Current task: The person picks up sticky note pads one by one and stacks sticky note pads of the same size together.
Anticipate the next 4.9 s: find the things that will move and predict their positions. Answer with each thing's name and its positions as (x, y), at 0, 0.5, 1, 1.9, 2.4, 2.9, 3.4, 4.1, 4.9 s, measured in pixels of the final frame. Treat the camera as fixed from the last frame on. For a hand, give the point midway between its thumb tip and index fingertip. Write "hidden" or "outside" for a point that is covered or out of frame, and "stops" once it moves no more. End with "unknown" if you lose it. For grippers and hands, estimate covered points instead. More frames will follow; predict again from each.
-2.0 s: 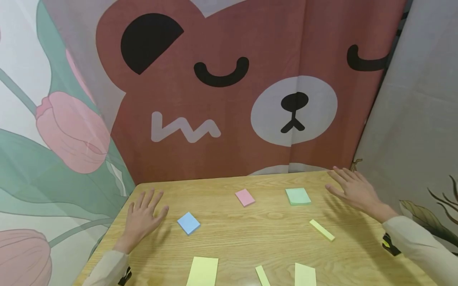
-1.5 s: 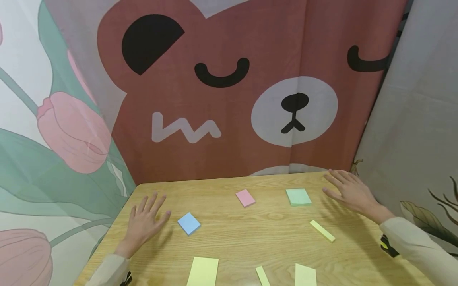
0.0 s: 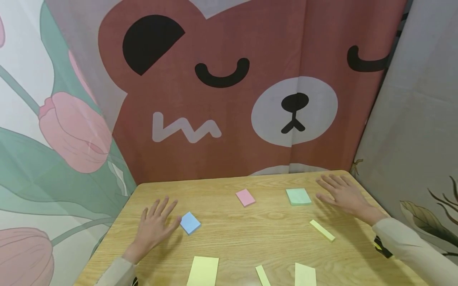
left hand: (180, 211) (182, 215) (185, 220) (192, 230) (195, 236) (197, 241) (201, 249) (206, 262) (206, 272)
right hand: (321, 189) (318, 192) (315, 195) (308, 199) (304, 198) (301, 197) stops

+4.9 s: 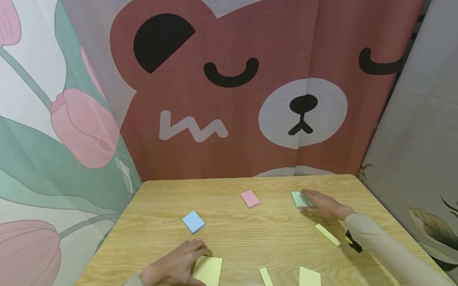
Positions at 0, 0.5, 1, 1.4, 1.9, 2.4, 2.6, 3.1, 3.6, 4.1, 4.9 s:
large square yellow sticky note pad: (208, 273) (208, 273) (208, 273) (208, 272) (208, 271) (207, 268) (208, 268) (207, 267) (207, 267) (210, 264) (222, 253)
left hand: (210, 272) (211, 273) (211, 272) (210, 272) (211, 272) (212, 269) (213, 268) (213, 262) (212, 254) (215, 249) (225, 239)

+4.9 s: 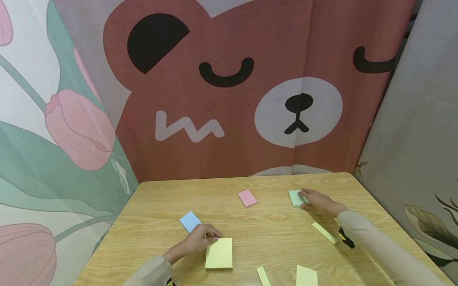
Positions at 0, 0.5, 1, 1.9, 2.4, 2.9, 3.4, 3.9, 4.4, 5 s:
large square yellow sticky note pad: (219, 253) (226, 250) (231, 245) stops
left hand: (222, 239) (229, 236) (233, 232) (235, 229) (235, 233) (231, 242) (226, 244) stops

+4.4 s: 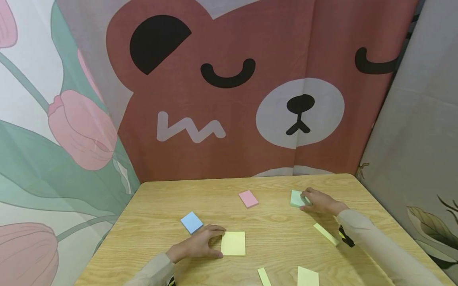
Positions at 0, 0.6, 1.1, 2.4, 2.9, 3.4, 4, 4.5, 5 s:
square green sticky note pad: (301, 199) (301, 199) (300, 200) (301, 201) (301, 201) (299, 202) (292, 205) (288, 208) (285, 211)
right hand: (303, 202) (303, 203) (303, 203) (305, 205) (305, 205) (302, 205) (296, 208) (292, 211) (289, 214)

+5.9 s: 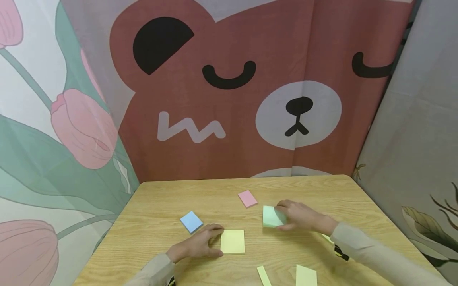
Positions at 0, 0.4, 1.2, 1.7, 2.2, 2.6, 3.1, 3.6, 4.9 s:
square green sticky note pad: (275, 217) (268, 220) (256, 227) (249, 232) (243, 236) (238, 238) (236, 239) stops
right hand: (279, 220) (272, 223) (258, 230) (252, 235) (245, 239) (240, 241) (237, 242) stops

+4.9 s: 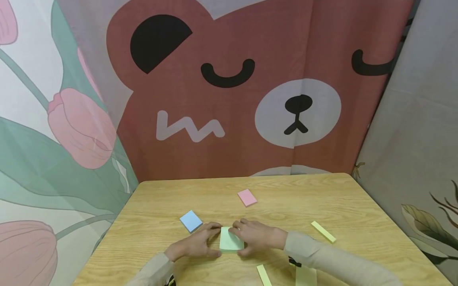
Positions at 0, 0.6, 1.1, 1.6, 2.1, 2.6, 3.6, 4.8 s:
left hand: (224, 241) (224, 241) (224, 240) (223, 240) (224, 236) (226, 234) (230, 235) (230, 231)
right hand: (235, 242) (234, 242) (233, 237) (237, 235) (241, 232) (247, 230) (260, 231) (272, 246)

